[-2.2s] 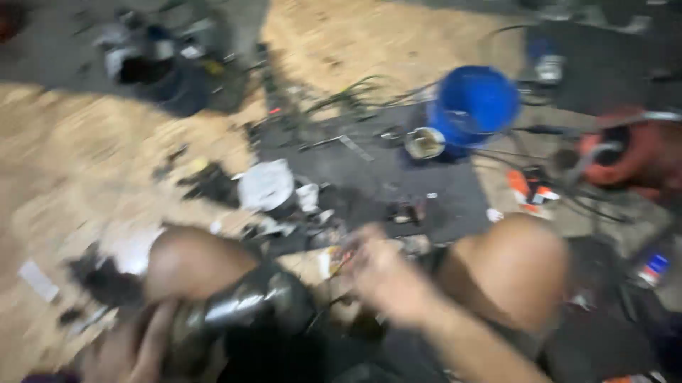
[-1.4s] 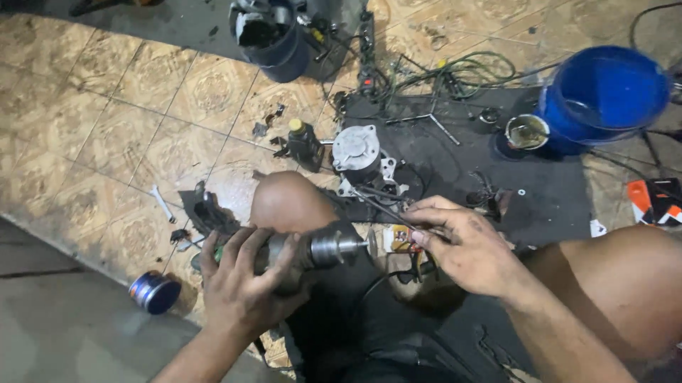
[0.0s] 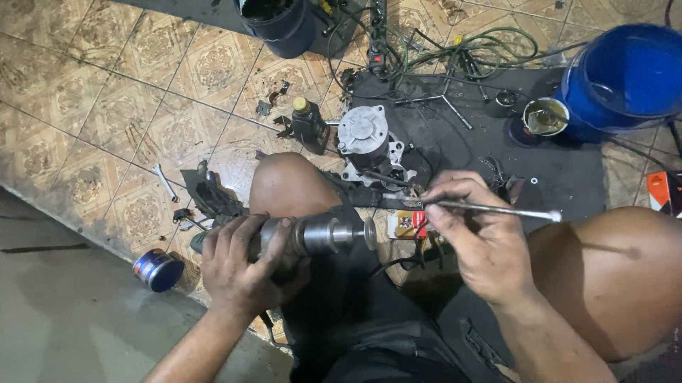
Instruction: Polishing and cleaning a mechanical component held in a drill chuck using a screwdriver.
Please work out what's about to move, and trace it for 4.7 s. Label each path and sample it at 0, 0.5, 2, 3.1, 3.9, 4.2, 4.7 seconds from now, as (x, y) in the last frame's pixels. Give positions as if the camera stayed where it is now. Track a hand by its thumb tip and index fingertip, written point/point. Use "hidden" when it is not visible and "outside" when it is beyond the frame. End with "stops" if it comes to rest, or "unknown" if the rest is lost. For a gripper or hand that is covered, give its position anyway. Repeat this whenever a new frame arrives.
long thin metal bolt: (485, 209) (432, 212) (381, 220) (402, 229) (410, 220) (410, 220) (403, 221)
left hand: (308, 258)/(284, 222) (305, 258)/(281, 221) (294, 255)/(276, 215) (297, 286)/(268, 222) (306, 282)/(273, 222) stops
right hand: (432, 210)/(426, 203) (480, 200)/(408, 196) (407, 235)/(404, 225) (433, 247)/(421, 231) (445, 241)/(435, 234) (443, 238)/(438, 236) (432, 240)/(426, 227)

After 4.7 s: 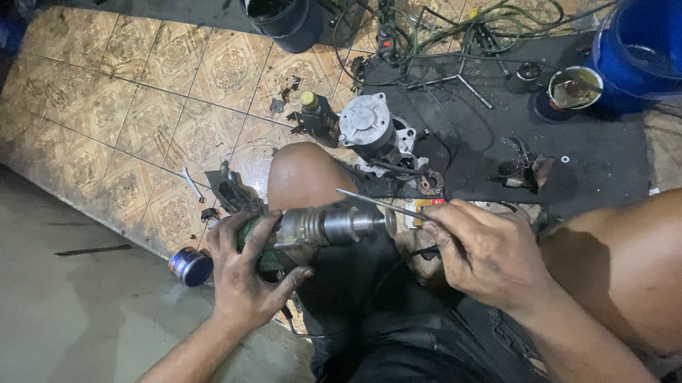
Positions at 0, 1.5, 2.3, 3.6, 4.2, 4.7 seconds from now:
right hand: (433, 229)/(427, 215) (437, 230)/(417, 218) (444, 229)/(433, 225) (450, 226)/(448, 230) (443, 233)/(441, 235) (435, 234)/(428, 225)

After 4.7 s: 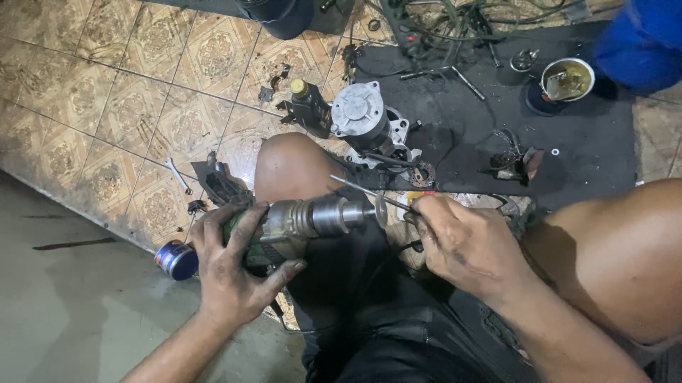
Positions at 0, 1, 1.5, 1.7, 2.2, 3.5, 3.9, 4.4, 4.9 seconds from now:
long thin metal bolt: (395, 203) (387, 211) (393, 206) (393, 206) (394, 210) (408, 200) (388, 187) (363, 182) (363, 184)
left hand: (301, 267)/(262, 209) (303, 267)/(263, 210) (303, 265)/(264, 209) (304, 266)/(264, 209) (301, 263)/(262, 207) (297, 261)/(255, 207) (309, 260)/(256, 207) stops
right hand: (429, 227)/(423, 219) (423, 230)/(419, 226) (432, 227)/(426, 223) (430, 227)/(421, 220) (423, 229)/(426, 226) (434, 225)/(432, 213) (418, 198)/(405, 197) (391, 193)/(377, 191) (382, 195)/(376, 196)

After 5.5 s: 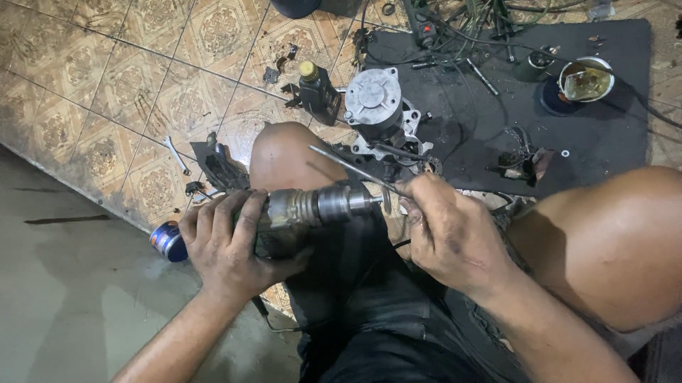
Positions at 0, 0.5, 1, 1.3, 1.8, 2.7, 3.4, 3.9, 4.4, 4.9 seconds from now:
long thin metal bolt: (378, 183) (376, 184) (382, 182) (378, 185) (377, 198) (385, 176) stops
right hand: (403, 203)/(397, 203) (411, 208)/(404, 210) (421, 210)/(409, 209) (416, 210)/(405, 207) (413, 217)/(414, 216) (409, 194)/(403, 187) (411, 195)/(402, 190) (411, 197)/(402, 192) (417, 197)/(408, 192) (419, 199)/(411, 194)

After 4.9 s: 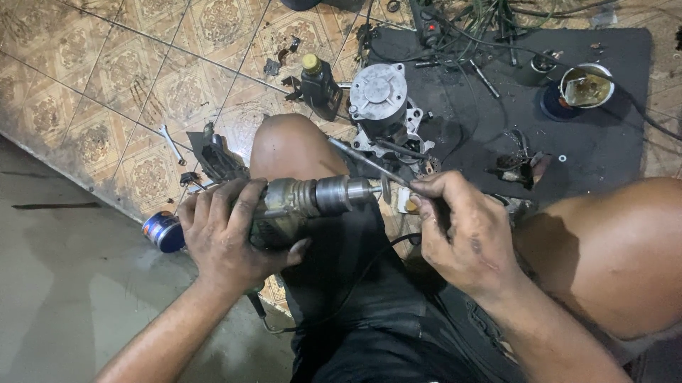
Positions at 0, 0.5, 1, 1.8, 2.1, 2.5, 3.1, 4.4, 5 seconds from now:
long thin metal bolt: (391, 176) (395, 176) (404, 165) (388, 176) (389, 175) (393, 176) (393, 176) (413, 172) (425, 170)
right hand: (425, 197)/(417, 191) (429, 195)/(422, 190) (428, 192)/(423, 180) (411, 193)/(406, 185) (413, 193)/(408, 186) (419, 193)/(412, 188) (419, 190)/(413, 186) (445, 183)/(442, 173) (435, 180)/(447, 166)

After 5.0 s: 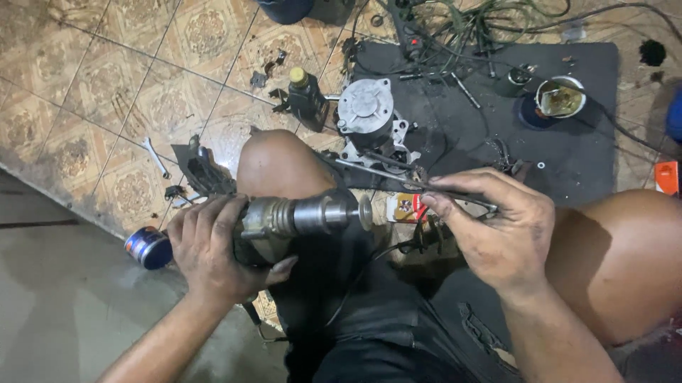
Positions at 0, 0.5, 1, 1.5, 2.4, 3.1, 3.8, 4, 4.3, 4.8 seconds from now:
green electric drill with wire wheel: (256, 227) (266, 231) (275, 229) (281, 225) (285, 222) (266, 222) (292, 214) (288, 208) (282, 209) (270, 215)
long thin metal bolt: (413, 184) (460, 176) (547, 167) (455, 172) (418, 164) (366, 173) (383, 162) (386, 147) (380, 146) (367, 142)
left hand: (299, 257)/(242, 199) (305, 265)/(255, 202) (308, 265)/(267, 197) (316, 264)/(272, 194) (317, 237)/(261, 184) (298, 225)/(267, 180) (313, 228)/(288, 180) (311, 224)/(287, 176) (308, 225)/(282, 177) (303, 226)/(276, 176)
right hand: (423, 193)/(434, 180) (483, 188)/(493, 177) (565, 163)/(562, 147) (462, 195)/(447, 156) (431, 193)/(419, 192) (362, 186)/(348, 182) (372, 185)/(362, 175) (364, 180)/(354, 171) (356, 180)/(343, 169) (337, 187)/(330, 181)

